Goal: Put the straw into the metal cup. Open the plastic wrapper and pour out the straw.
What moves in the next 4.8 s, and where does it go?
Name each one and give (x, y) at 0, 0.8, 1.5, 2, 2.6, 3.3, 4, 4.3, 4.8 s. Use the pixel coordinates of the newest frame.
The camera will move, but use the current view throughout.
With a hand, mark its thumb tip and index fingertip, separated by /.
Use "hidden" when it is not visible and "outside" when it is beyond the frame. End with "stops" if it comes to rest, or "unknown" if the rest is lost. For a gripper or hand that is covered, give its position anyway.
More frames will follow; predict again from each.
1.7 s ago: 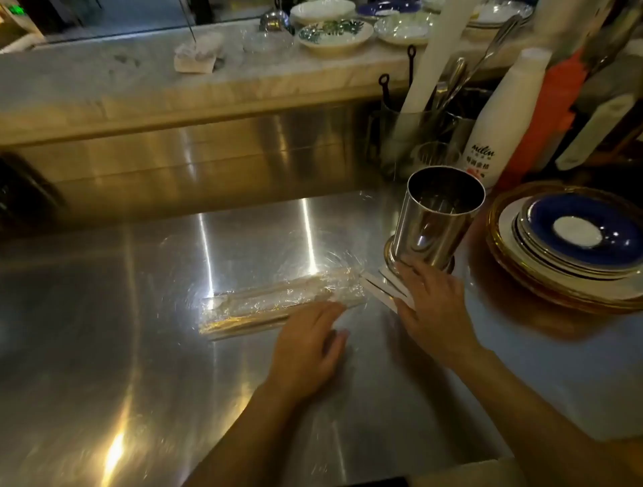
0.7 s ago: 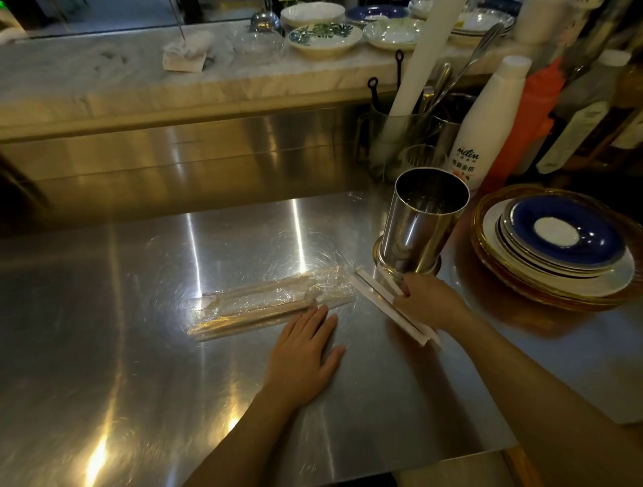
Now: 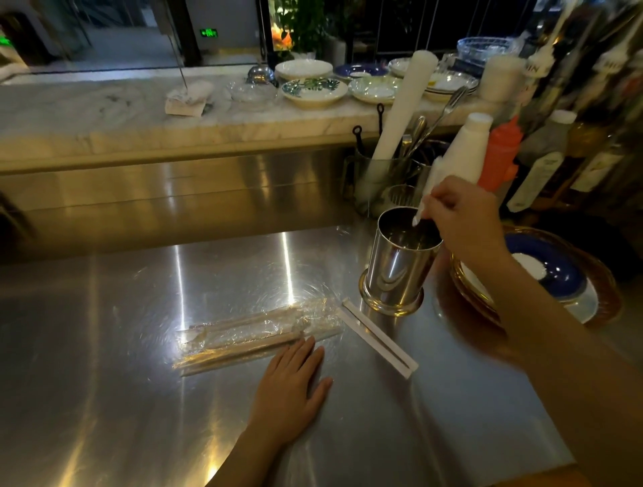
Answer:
pair of paper-wrapped straws: (377, 338) (377, 338) (380, 347) (364, 284) (398, 215) hidden hidden hidden hidden
clear plastic wrapper: (257, 334) (257, 334) (257, 334) (257, 334) (257, 334) (257, 334) (264, 331) (268, 345) (269, 357)
bundle of paper-wrapped straws: (244, 347) (244, 347) (244, 347) (244, 347) (244, 347) (244, 347) (260, 337) (267, 351) (264, 365)
left hand: (330, 378)/(322, 351) (331, 376)/(324, 346) (331, 374)/(323, 343) (331, 375)/(324, 342) (331, 375)/(323, 343) (330, 372)/(325, 343) (255, 335)/(241, 310) (260, 369)/(249, 341) (259, 380)/(253, 349)
right hand: (426, 194)/(426, 196) (383, 249)/(383, 247) (359, 333)/(366, 330) (358, 275)/(363, 272) (397, 228)/(402, 219) (339, 224)/(339, 223) (273, 329)/(273, 304) (271, 318)/(276, 312) (267, 340)/(276, 332)

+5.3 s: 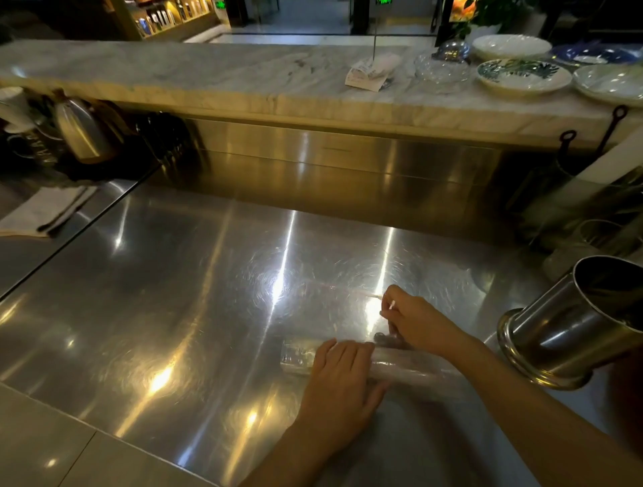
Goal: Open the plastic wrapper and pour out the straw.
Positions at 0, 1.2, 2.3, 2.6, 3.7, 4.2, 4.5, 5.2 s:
clear plastic wrapper: (374, 346) (395, 344) (411, 351) (422, 359) (416, 345) (411, 335) (410, 297) (422, 225)
bundle of paper-wrapped straws: (376, 363) (384, 400) (376, 427) (382, 444) (390, 437) (411, 451) (434, 458) (530, 402)
left hand: (386, 379)/(374, 354) (376, 415)/(378, 385) (403, 435)/(386, 405) (437, 341)/(428, 296) (429, 252)/(417, 232) (642, 247)/outside (623, 171)/(619, 162) outside
right hand: (386, 311)/(384, 313) (402, 281)/(424, 296) (433, 260)/(454, 273) (429, 264)/(447, 271) (502, 291)/(512, 272) (484, 263)/(518, 229) (529, 289)/(542, 228) (530, 284)/(533, 286)

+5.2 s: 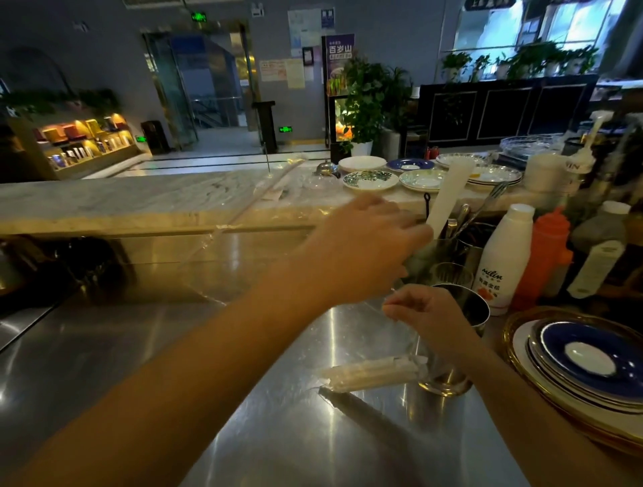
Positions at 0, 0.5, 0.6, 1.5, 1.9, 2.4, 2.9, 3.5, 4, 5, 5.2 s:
clear plastic wrapper: (296, 281) (289, 294) (284, 294) (320, 342) (324, 338) (336, 331) (327, 327) (313, 333) (323, 333) (314, 329) (317, 330)
bundle of paper-wrapped straws: (374, 374) (377, 371) (369, 367) (417, 360) (419, 351) (420, 346) (394, 353) (377, 362) (372, 363) (358, 369) (358, 369)
left hand: (406, 268)/(425, 234) (377, 260)/(374, 261) (371, 256)/(369, 257) (279, 298)/(280, 295) (267, 272)/(270, 272) (270, 274)/(272, 275) (266, 282)/(269, 287) (246, 284)/(251, 282) (268, 287)/(269, 288) (312, 296)/(309, 272) (361, 298)/(358, 269)
right hand: (384, 308)/(383, 309) (402, 320)/(402, 316) (407, 330)/(407, 326) (434, 300)/(435, 300) (452, 291)/(449, 291) (462, 267)/(460, 270) (418, 279)/(419, 283) (396, 293)/(399, 283) (429, 285)/(425, 294) (422, 304)/(417, 301) (421, 303)/(416, 300)

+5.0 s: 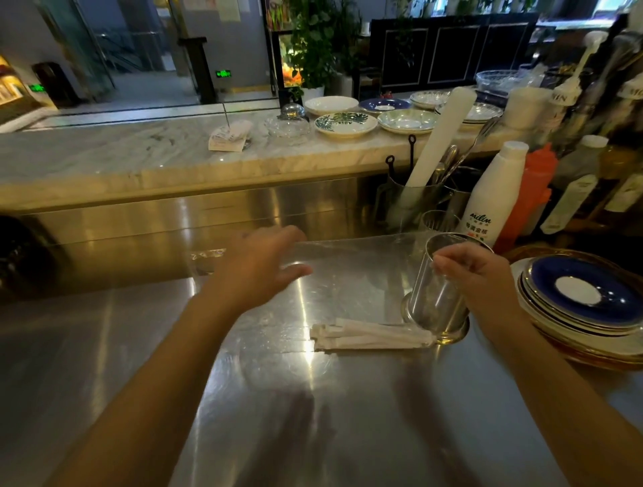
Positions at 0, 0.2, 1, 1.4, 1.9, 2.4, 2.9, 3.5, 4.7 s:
clear plastic wrapper: (316, 299) (321, 300) (358, 243) (412, 186) (572, 143) outside outside outside (639, 110)
bundle of paper-wrapped straws: (372, 335) (372, 336) (409, 304) (454, 273) (601, 267) outside outside outside (580, 248)
left hand: (313, 263)/(304, 235) (373, 260)/(363, 226) (431, 173)/(427, 174) (531, 87)/(518, 90) outside outside outside outside (614, 28)/(614, 32)
right hand: (436, 258)/(432, 256) (435, 257)/(432, 254) (481, 299)/(479, 294) (546, 277)/(548, 271) outside outside outside outside outside

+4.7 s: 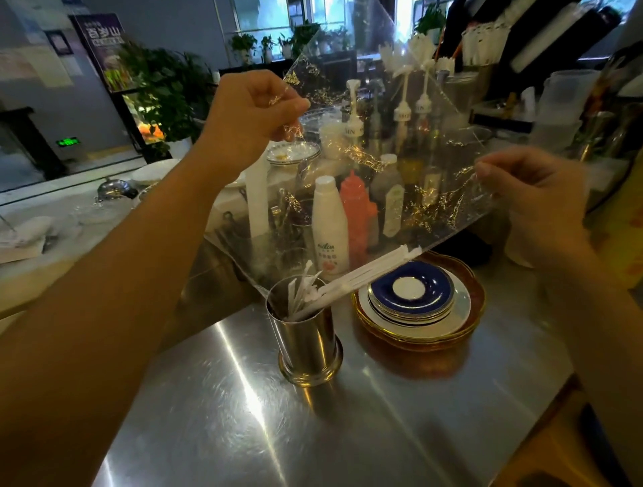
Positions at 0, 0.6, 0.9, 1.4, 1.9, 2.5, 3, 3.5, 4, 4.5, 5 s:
clear plastic wrapper: (347, 161) (340, 166) (315, 168) (256, 185) (249, 185) (248, 184) (247, 174) (236, 166) (222, 175) (210, 291) (196, 423)
bundle of paper-wrapped straws: (352, 282) (347, 281) (333, 279) (297, 283) (296, 285) (288, 299) (274, 324) stops
left hand: (304, 101)/(302, 105) (290, 100)/(289, 104) (245, 104)/(244, 111) (178, 173)/(177, 167) (175, 187)/(171, 177) (157, 166)/(153, 159) (144, 178)/(147, 178) (120, 137)/(125, 138) (73, 128)/(91, 145) (97, 295)/(105, 306) (83, 444)/(94, 446)
right hand: (480, 162)/(483, 154) (440, 212)/(435, 205) (409, 187)/(408, 187) (339, 157)/(337, 159) (335, 193)/(330, 189) (360, 185)/(353, 189) (350, 174)/(343, 180) (343, 161)/(337, 163) (337, 133)/(335, 158) (292, 256)/(297, 272) (281, 335)/(278, 285)

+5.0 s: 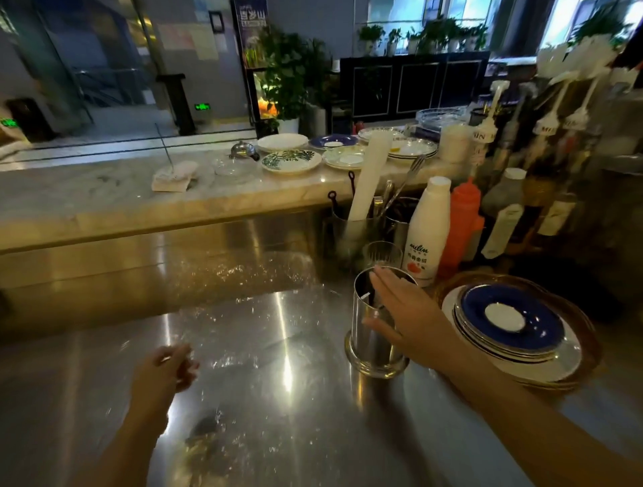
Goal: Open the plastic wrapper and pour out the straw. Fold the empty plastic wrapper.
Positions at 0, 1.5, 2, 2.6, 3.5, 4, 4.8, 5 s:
clear plastic wrapper: (266, 367) (279, 408) (267, 411) (239, 387) (250, 383) (256, 423) (240, 426) (239, 425)
left hand: (186, 347)/(193, 352) (188, 400)/(197, 404) (199, 418)/(201, 411) (160, 403)/(162, 394) (160, 415)/(163, 408) (158, 424)/(158, 419) (141, 412)/(139, 401) (140, 407)/(135, 399)
right hand: (366, 316)/(372, 270) (350, 343)/(342, 339) (315, 378)/(322, 353) (289, 346)/(292, 348) (316, 347)/(309, 342) (329, 356)/(321, 359) (307, 358)/(300, 338) (310, 357)/(305, 342)

